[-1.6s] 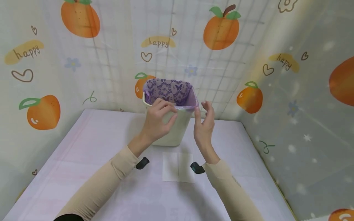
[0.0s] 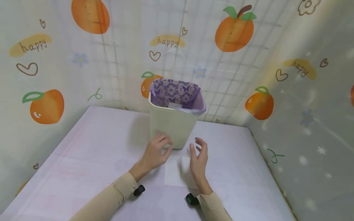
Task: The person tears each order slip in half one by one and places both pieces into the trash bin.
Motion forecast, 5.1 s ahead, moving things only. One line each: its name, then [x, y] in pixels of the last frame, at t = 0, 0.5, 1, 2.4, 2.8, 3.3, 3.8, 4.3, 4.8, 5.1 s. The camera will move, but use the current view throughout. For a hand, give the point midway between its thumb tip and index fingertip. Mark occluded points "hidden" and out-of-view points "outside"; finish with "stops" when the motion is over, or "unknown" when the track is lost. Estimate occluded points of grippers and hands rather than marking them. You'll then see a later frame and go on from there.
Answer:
white paper order slip: [173, 171] [173, 171] [173, 171] [169, 156] [171, 156] [175, 157] [172, 167] [173, 168] stops
left hand: [183, 144] [180, 146] [180, 152] [176, 151] [178, 151] [181, 155] [184, 157] stops
right hand: [205, 140] [202, 144] [201, 144] [192, 151] [189, 153] [193, 150] [185, 157] stops

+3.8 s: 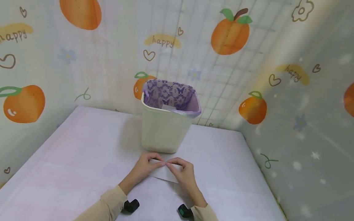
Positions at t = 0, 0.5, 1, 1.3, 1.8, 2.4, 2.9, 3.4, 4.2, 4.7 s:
white paper order slip: [165, 171] [165, 172] [164, 174] [164, 175] [163, 175] [163, 173] [163, 166] [166, 154] [171, 140] [174, 129]
left hand: [177, 161] [176, 161] [176, 162] [176, 162] [176, 163] [176, 161] [175, 156] [178, 144] [182, 130] [185, 118]
right hand: [178, 161] [178, 162] [178, 163] [178, 164] [178, 165] [177, 163] [177, 157] [181, 146] [187, 132] [191, 121]

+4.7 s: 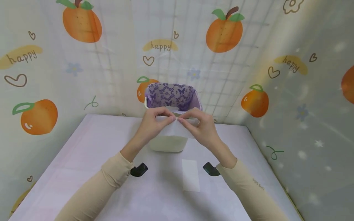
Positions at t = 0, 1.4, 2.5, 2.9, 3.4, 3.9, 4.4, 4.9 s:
white paper order slip: [176, 128] [173, 101] [173, 96] [172, 93] [171, 97] hidden hidden hidden
left hand: [186, 118] [183, 91] [182, 91] [179, 92] [173, 92] [172, 91] [158, 90] [154, 97]
right hand: [191, 119] [187, 91] [187, 86] [188, 83] [192, 81] [196, 91] [213, 92] [218, 104]

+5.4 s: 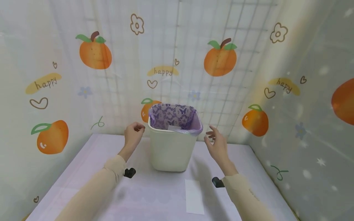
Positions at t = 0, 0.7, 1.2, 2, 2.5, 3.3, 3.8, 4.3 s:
white paper order slip: [194, 196] [194, 196] [194, 196] [194, 196] [191, 199] [181, 197] [175, 192] [171, 187]
left hand: [156, 128] [156, 145] [158, 155] [155, 157] [158, 160] [169, 168] [182, 185] [180, 178]
right hand: [218, 131] [208, 155] [206, 163] [195, 179] [195, 182] [190, 179] [187, 175] [187, 177]

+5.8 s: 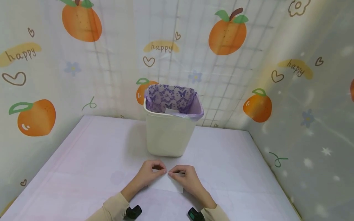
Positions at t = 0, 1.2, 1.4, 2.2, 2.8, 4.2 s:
white paper order slip: [167, 181] [167, 179] [167, 176] [168, 160] [170, 144] [174, 106]
left hand: [178, 168] [179, 166] [178, 163] [180, 148] [182, 134] [186, 97]
right hand: [180, 171] [180, 169] [180, 166] [182, 151] [186, 136] [190, 98]

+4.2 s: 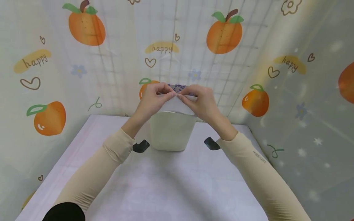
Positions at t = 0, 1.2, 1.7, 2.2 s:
white paper order slip: [175, 104] [175, 91] [178, 93] [180, 91]
left hand: [186, 96] [186, 81] [188, 84] [189, 88]
right hand: [190, 97] [190, 82] [192, 82] [193, 76]

